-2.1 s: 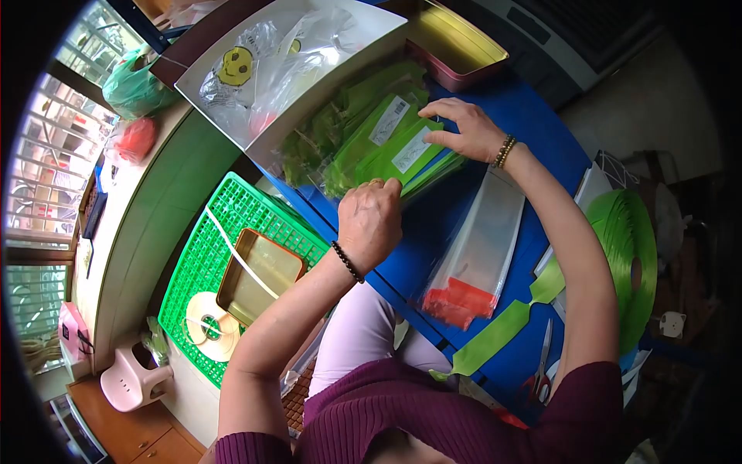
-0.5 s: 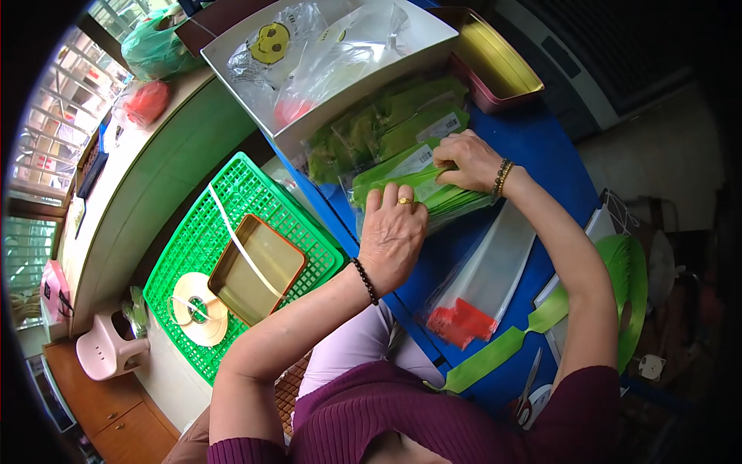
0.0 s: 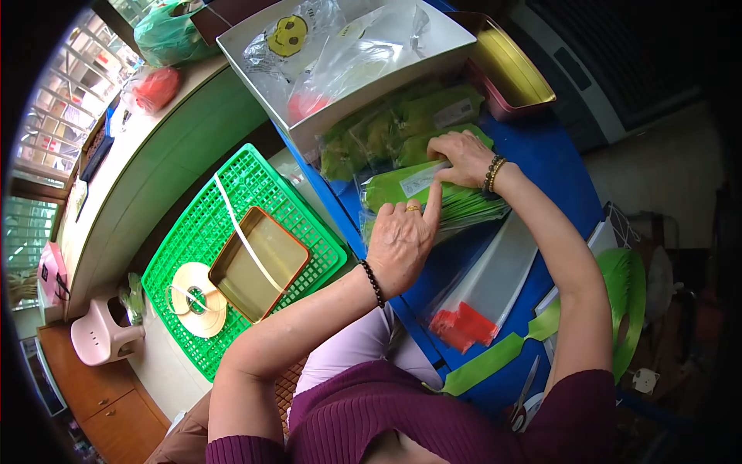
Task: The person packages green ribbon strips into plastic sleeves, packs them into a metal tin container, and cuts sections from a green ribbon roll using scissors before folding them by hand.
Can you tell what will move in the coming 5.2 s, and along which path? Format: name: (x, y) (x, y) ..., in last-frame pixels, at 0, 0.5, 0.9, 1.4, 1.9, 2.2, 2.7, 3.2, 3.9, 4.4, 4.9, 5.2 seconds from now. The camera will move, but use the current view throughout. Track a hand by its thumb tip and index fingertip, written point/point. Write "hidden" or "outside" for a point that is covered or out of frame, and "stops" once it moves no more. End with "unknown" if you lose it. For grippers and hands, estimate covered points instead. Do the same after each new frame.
bundle of packaged green ribbons: (431, 200) (434, 219) (433, 218) (437, 229) (432, 219) (430, 221) (431, 222) (428, 222) (426, 222) (425, 222) (426, 223) (414, 206)
left hand: (411, 236)/(428, 194) (414, 235)/(417, 224) (418, 233)/(423, 226) (420, 245)/(422, 237) (413, 223)/(420, 210) (409, 218)/(413, 207) (407, 226)/(411, 214) (408, 226)/(411, 216) unknown
right hand: (437, 170)/(437, 153) (456, 151)/(450, 130) (472, 145)/(477, 140) (475, 149)/(469, 140) (446, 143)/(441, 126) (458, 141)/(450, 132) (442, 138)/(432, 118) (438, 133)/(423, 114) (431, 156)/(419, 137) (407, 163)/(385, 135) (409, 167)/(394, 133) (428, 191)/(426, 168)

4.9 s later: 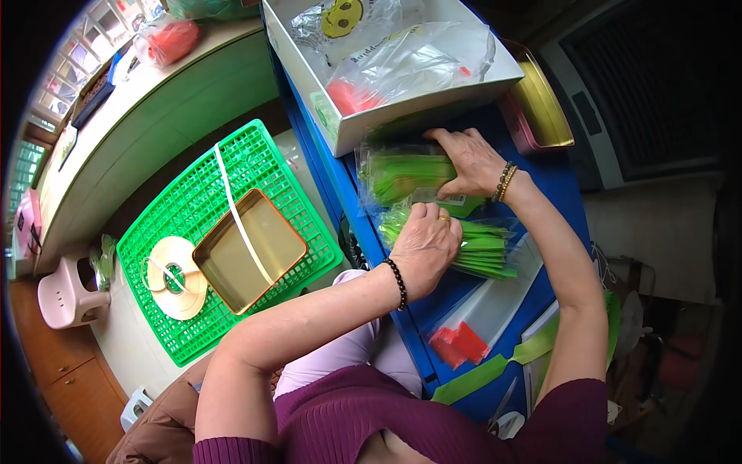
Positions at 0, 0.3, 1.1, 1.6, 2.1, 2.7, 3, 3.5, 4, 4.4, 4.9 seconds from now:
bundle of packaged green ribbons: (452, 244) (446, 226) (450, 217) (447, 210) (351, 242) (252, 252) (255, 255) (261, 242) (263, 233) (271, 235) (274, 241)
left hand: (433, 244)/(440, 230) (456, 242)/(476, 206) (441, 207)/(463, 165) (435, 229)/(436, 192) (323, 288)/(290, 241) (243, 280)/(225, 266) (248, 278)/(236, 261) (261, 268)/(242, 244) (258, 252)/(240, 235) (266, 263)/(249, 240) (264, 272)/(254, 229)
right hand: (442, 184)/(436, 148) (457, 213)/(459, 190) (481, 193)/(467, 188) (566, 199)/(552, 184) (563, 238)/(572, 212) (484, 306)/(490, 274) (390, 319)/(384, 301) (272, 299)/(294, 267) (264, 299)/(282, 266) stops

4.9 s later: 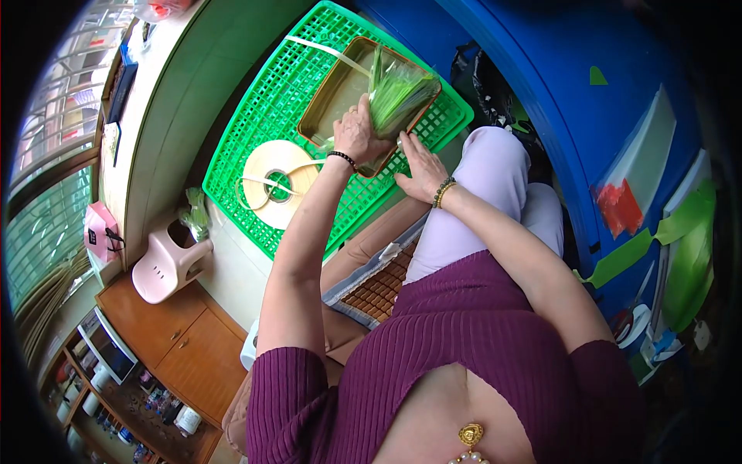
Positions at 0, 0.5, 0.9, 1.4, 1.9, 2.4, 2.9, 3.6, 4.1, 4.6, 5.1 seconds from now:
bundle of packaged green ribbons: (392, 104) (398, 105) (392, 119) (393, 119) (409, 132) (400, 137) (408, 124) (363, 96) (359, 97) stops
gold metal tin with orange rim: (365, 107) (365, 107) (365, 107) (365, 107) (365, 107) (365, 107) (365, 107) (340, 95) stops
cut strip of cream ribbon: (350, 64) (350, 64) (367, 66) (369, 69) (372, 64) (360, 105) (417, 169) (410, 155) (363, 94) (369, 143) (370, 139)
left hand: (387, 142)/(364, 97) (403, 133)/(379, 103) (381, 114)/(360, 108) (385, 120)/(364, 106) (406, 155)/(381, 113) (403, 151)/(378, 122) (404, 180)/(377, 119) (371, 144)/(335, 105) (364, 136)/(328, 87) (352, 143)/(338, 92) (351, 119)/(330, 97)
right hand: (398, 176)/(406, 132) (401, 176)/(403, 142) (394, 172)/(399, 144) (413, 146)/(423, 117) (378, 79)/(388, 76) (365, 96)/(374, 95) (428, 186)/(434, 187) (468, 187)/(469, 169) (403, 136)/(415, 89) (375, 123)/(362, 104) (390, 136)/(381, 125)

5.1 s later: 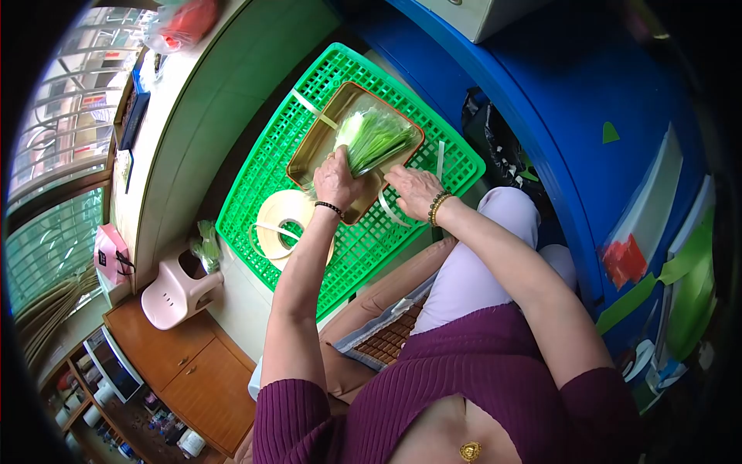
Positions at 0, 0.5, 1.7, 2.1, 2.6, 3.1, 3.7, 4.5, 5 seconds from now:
bundle of packaged green ribbons: (369, 145) (364, 137) (354, 137) (358, 147) stops
gold metal tin with orange rim: (354, 151) (371, 151) stops
stack of long clear sleeves with red ends: (646, 209) (646, 209) (646, 209) (646, 209) (646, 209) (646, 209) (646, 209) (655, 221) (658, 222)
left hand: (365, 175)/(344, 152) (348, 169)/(331, 114) (353, 175)/(319, 137) (320, 167)/(287, 150) (405, 187)/(403, 169) (610, 292)/(616, 293) (645, 218)/(647, 188) (658, 203)/(656, 187) (651, 187)/(649, 185)
right hand: (404, 194)/(395, 184) (409, 201)/(400, 186) (382, 200)/(388, 162) (386, 198)/(387, 167) (465, 282)/(464, 271) (576, 344)/(573, 343) (662, 279)/(665, 278) (665, 227)/(682, 218) (639, 254)/(651, 242)

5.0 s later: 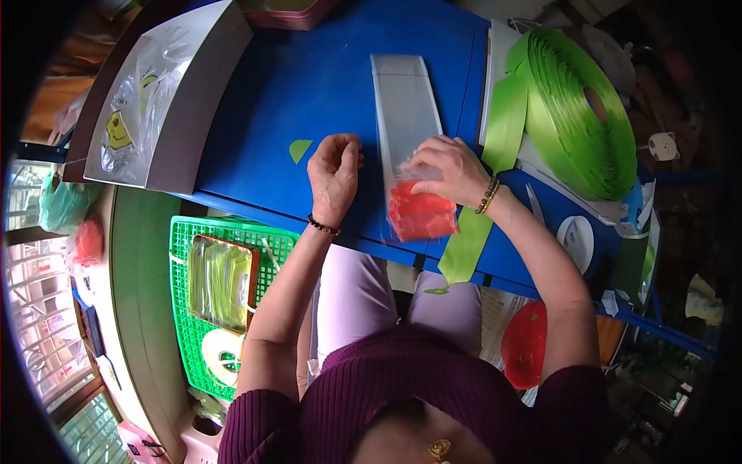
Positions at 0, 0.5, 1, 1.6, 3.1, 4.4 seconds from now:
bunch of small clear zip bags: (415, 176) (408, 158) (399, 127) (394, 126) (412, 149) (413, 149)
left hand: (353, 143)/(356, 141) (399, 156)/(406, 128) (385, 134)/(388, 137) (382, 133)/(385, 136) (393, 148)/(389, 139) (379, 143)/(391, 132)
right hand: (418, 191)/(419, 169) (425, 152)/(430, 152) (424, 181)/(427, 170) (427, 167)/(431, 161) (430, 147)/(435, 146) (434, 149)/(434, 146)

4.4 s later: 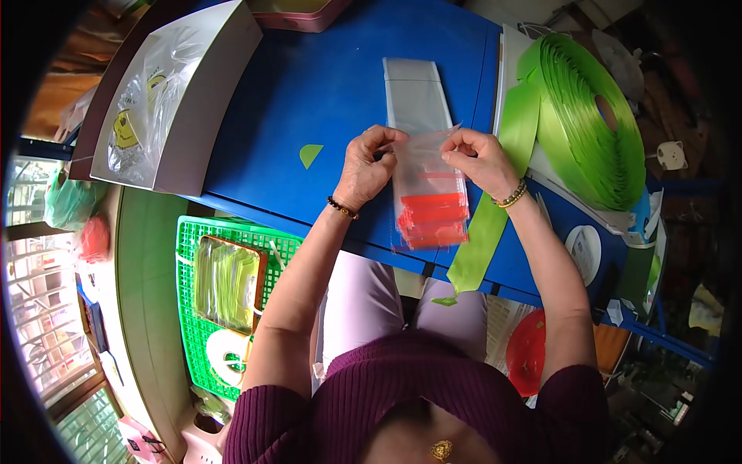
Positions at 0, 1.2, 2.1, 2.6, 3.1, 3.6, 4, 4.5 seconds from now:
bunch of small clear zip bags: (424, 157) (420, 126) (423, 123) (428, 151) (422, 132) (429, 161) (427, 125) (444, 136)
left hand: (391, 149)/(403, 139) (401, 141)/(402, 145) (405, 137)/(403, 144) (407, 154)/(407, 145) (406, 143)/(405, 145) (418, 156)/(409, 143) (408, 142)/(406, 143) (420, 149)/(420, 142)
right hand: (446, 157)/(446, 154) (444, 174)/(447, 168) (447, 178)/(448, 165) (447, 152)/(449, 152) (449, 179)/(451, 163) (449, 155)/(452, 154) (438, 196)/(449, 180) (402, 200)/(419, 154)

